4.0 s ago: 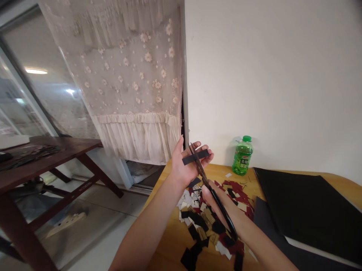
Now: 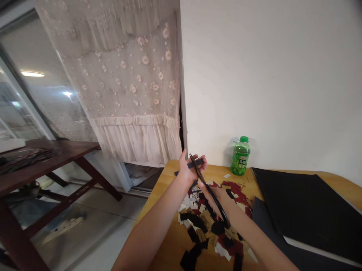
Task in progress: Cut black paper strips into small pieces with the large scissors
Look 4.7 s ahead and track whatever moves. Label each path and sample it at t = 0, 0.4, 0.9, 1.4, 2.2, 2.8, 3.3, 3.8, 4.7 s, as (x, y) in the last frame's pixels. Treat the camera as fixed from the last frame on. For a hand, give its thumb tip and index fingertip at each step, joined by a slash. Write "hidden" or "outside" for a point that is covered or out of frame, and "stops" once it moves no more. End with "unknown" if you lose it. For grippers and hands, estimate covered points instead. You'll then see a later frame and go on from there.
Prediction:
large black-handled scissors: hidden (205, 184) (209, 185) (217, 178) (229, 168) (226, 170) (246, 162) (241, 163) (245, 161)
black paper strip: (195, 163) (196, 164) (194, 165) (194, 169) (204, 174) (206, 177) (220, 167) (219, 168) (226, 172)
left hand: (187, 150)/(196, 155) (189, 151)/(196, 155) (187, 159)/(194, 156) (186, 162)/(191, 161) (193, 161)/(203, 165) (198, 162)/(207, 167) (222, 176)/(220, 166) (221, 174)/(221, 173) (229, 178)/(234, 172)

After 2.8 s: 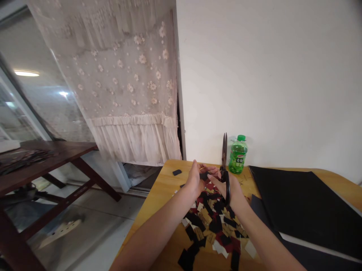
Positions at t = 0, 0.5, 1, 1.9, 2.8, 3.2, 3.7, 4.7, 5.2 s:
large black-handled scissors: (224, 169) (244, 160) (238, 162) (242, 159) (239, 161) (241, 159) (243, 158) (256, 154) (258, 154)
black paper strip: (204, 176) (218, 165) (217, 167) (223, 171) (225, 174) (226, 174) (218, 167) (178, 172) (176, 171)
left hand: (196, 161)/(205, 166) (219, 174)/(218, 165) (218, 172)/(219, 171) (226, 177)/(231, 170) (230, 179)/(230, 170) (232, 181)/(232, 170) (222, 172)/(222, 164) (178, 171)/(176, 167) (185, 190)/(190, 184)
right hand: (207, 173)/(219, 179) (220, 165)/(233, 172) (215, 167)/(229, 174) (228, 168)/(235, 176) (233, 169)/(229, 176) (232, 171)/(236, 177) (231, 165)/(230, 173) (241, 157)/(242, 165) (241, 157)/(245, 166)

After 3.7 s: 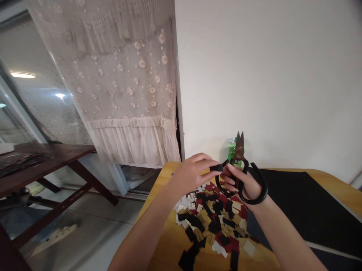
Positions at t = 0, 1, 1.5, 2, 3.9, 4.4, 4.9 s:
large black-handled scissors: (239, 160) (252, 155) (254, 155) (250, 155) (221, 166) (197, 183) (201, 182)
black paper strip: (216, 168) (177, 174) (175, 173) hidden hidden hidden hidden
black paper strip: hidden (191, 184) (191, 184) (191, 178) (186, 156) (172, 150) (189, 156)
left hand: (220, 173)/(220, 165) (177, 173)/(176, 169) (184, 191)/(189, 185) (191, 183)/(194, 173) (177, 140)/(182, 156) (165, 139)/(170, 150) (179, 140)/(189, 149)
right hand: (228, 166)/(228, 174) (237, 159)/(239, 166) (238, 158)/(242, 167) (232, 160)/(236, 168) (214, 169)/(215, 185) (194, 190)/(201, 207) (197, 187)/(200, 206)

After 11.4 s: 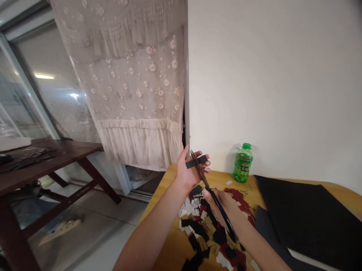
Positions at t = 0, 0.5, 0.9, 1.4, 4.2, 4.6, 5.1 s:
large black-handled scissors: (208, 187) (208, 187) (209, 187) (210, 188) (227, 174) stops
black paper strip: (196, 161) (196, 163) (195, 165) (198, 171) (211, 181) stops
left hand: (188, 146)/(200, 154) (190, 150)/(199, 156) (189, 154)/(196, 159) (192, 163)/(198, 165) (208, 161)/(217, 174) (205, 161)/(216, 174) (205, 160)/(217, 173)
right hand: (201, 190)/(211, 203) (200, 189)/(213, 202) (201, 190)/(212, 207) (202, 189)/(213, 206) (216, 185)/(217, 179) stops

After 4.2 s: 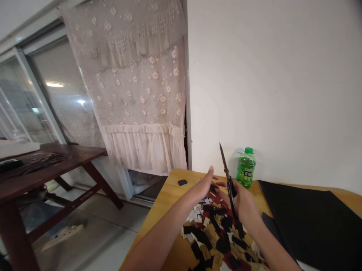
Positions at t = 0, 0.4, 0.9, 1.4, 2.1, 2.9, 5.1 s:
large black-handled scissors: (229, 179) (226, 180) (227, 180) (228, 180) (234, 177) (236, 177) (239, 177)
black paper strip: (214, 187) (214, 187) (215, 187) (216, 187) (221, 185) (183, 182) (182, 183)
left hand: (210, 166)/(220, 179) (207, 166)/(219, 179) (207, 165)/(219, 178) (205, 162)/(217, 175) (219, 180)/(215, 176) (178, 177)/(180, 175) (196, 200)/(202, 191)
right hand: (218, 191)/(219, 185) (217, 192)/(217, 184) (217, 191)/(220, 186) (217, 190)/(221, 186) (222, 187)/(226, 184) (222, 184)/(226, 183) (225, 184)/(233, 188)

